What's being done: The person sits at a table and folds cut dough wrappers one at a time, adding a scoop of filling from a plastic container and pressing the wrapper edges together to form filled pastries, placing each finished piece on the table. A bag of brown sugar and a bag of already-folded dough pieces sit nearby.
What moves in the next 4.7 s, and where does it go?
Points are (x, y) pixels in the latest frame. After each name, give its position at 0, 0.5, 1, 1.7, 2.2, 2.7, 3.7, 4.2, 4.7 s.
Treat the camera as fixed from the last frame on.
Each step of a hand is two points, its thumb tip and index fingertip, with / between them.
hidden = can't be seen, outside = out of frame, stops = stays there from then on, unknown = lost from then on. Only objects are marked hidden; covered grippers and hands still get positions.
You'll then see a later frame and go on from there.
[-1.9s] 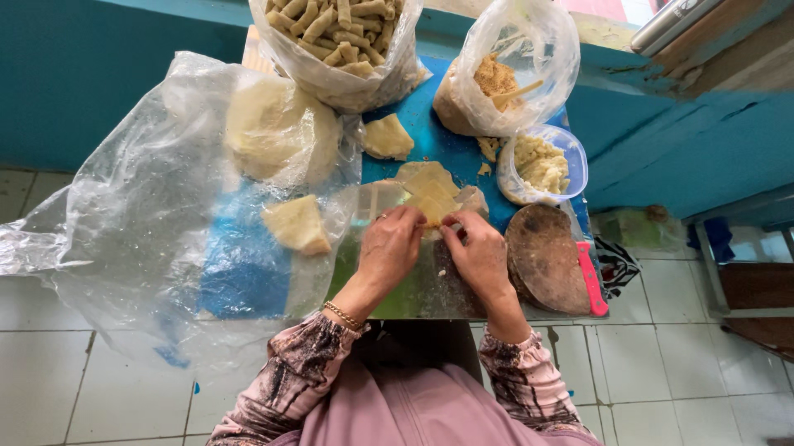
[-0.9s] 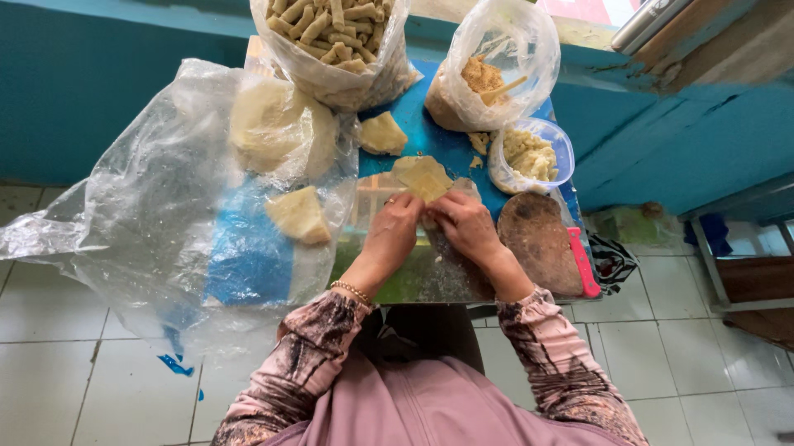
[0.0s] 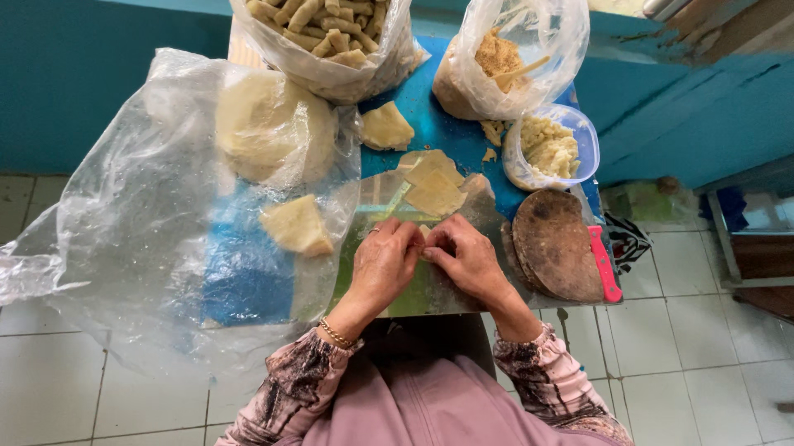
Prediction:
triangular dough wrapper: (434, 196) (434, 196) (434, 196) (434, 196) (434, 196) (434, 196) (441, 191) (429, 238) (428, 251)
left hand: (416, 246)/(415, 245) (413, 275)/(418, 267) (417, 264)/(416, 262) (415, 267)/(418, 256) (403, 252)/(410, 233) (413, 236)/(416, 223) (428, 185)/(420, 180) (410, 240)/(402, 222) (414, 259)/(411, 248)
right hand: (427, 251)/(432, 243) (430, 264)/(430, 260) (426, 273)/(429, 265) (433, 261)/(432, 253) (431, 241)/(426, 221) outside (452, 186)/(459, 179) (560, 177)/(565, 165) (455, 258)/(429, 229)

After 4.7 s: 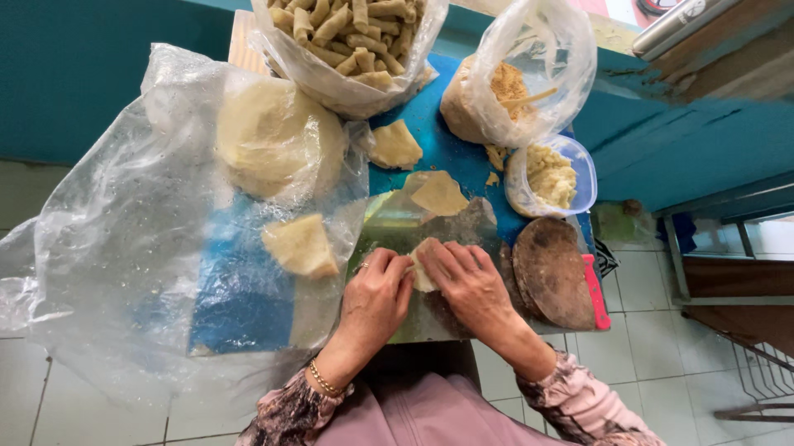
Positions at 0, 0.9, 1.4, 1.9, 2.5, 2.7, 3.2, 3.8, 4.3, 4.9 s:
triangular dough wrapper: (424, 269) (431, 270) (430, 263) (428, 257) (425, 266) (426, 269) (423, 273) (415, 268) (412, 260) (413, 246)
small cream plastic spoon: (530, 100) (516, 99) (488, 198) (442, 258) (545, 109) (527, 82) (512, 97) stops
left hand: (410, 276)/(408, 265) (415, 282)/(410, 278) (409, 269)/(410, 257) (412, 272)/(423, 256) (400, 270)/(398, 253) (401, 275)/(395, 262) (403, 282)/(399, 278) (406, 284)/(405, 267) (392, 281)/(401, 273) (402, 251)/(401, 248)
right hand: (448, 276)/(424, 246) (519, 95)/(524, 97) (510, 193)/(508, 194) (465, 259)/(463, 252) (567, 119)/(563, 128) (536, 83)/(537, 72) (436, 286)/(448, 276) (428, 282)/(434, 274) (416, 293)/(416, 270) (418, 263)/(416, 254)

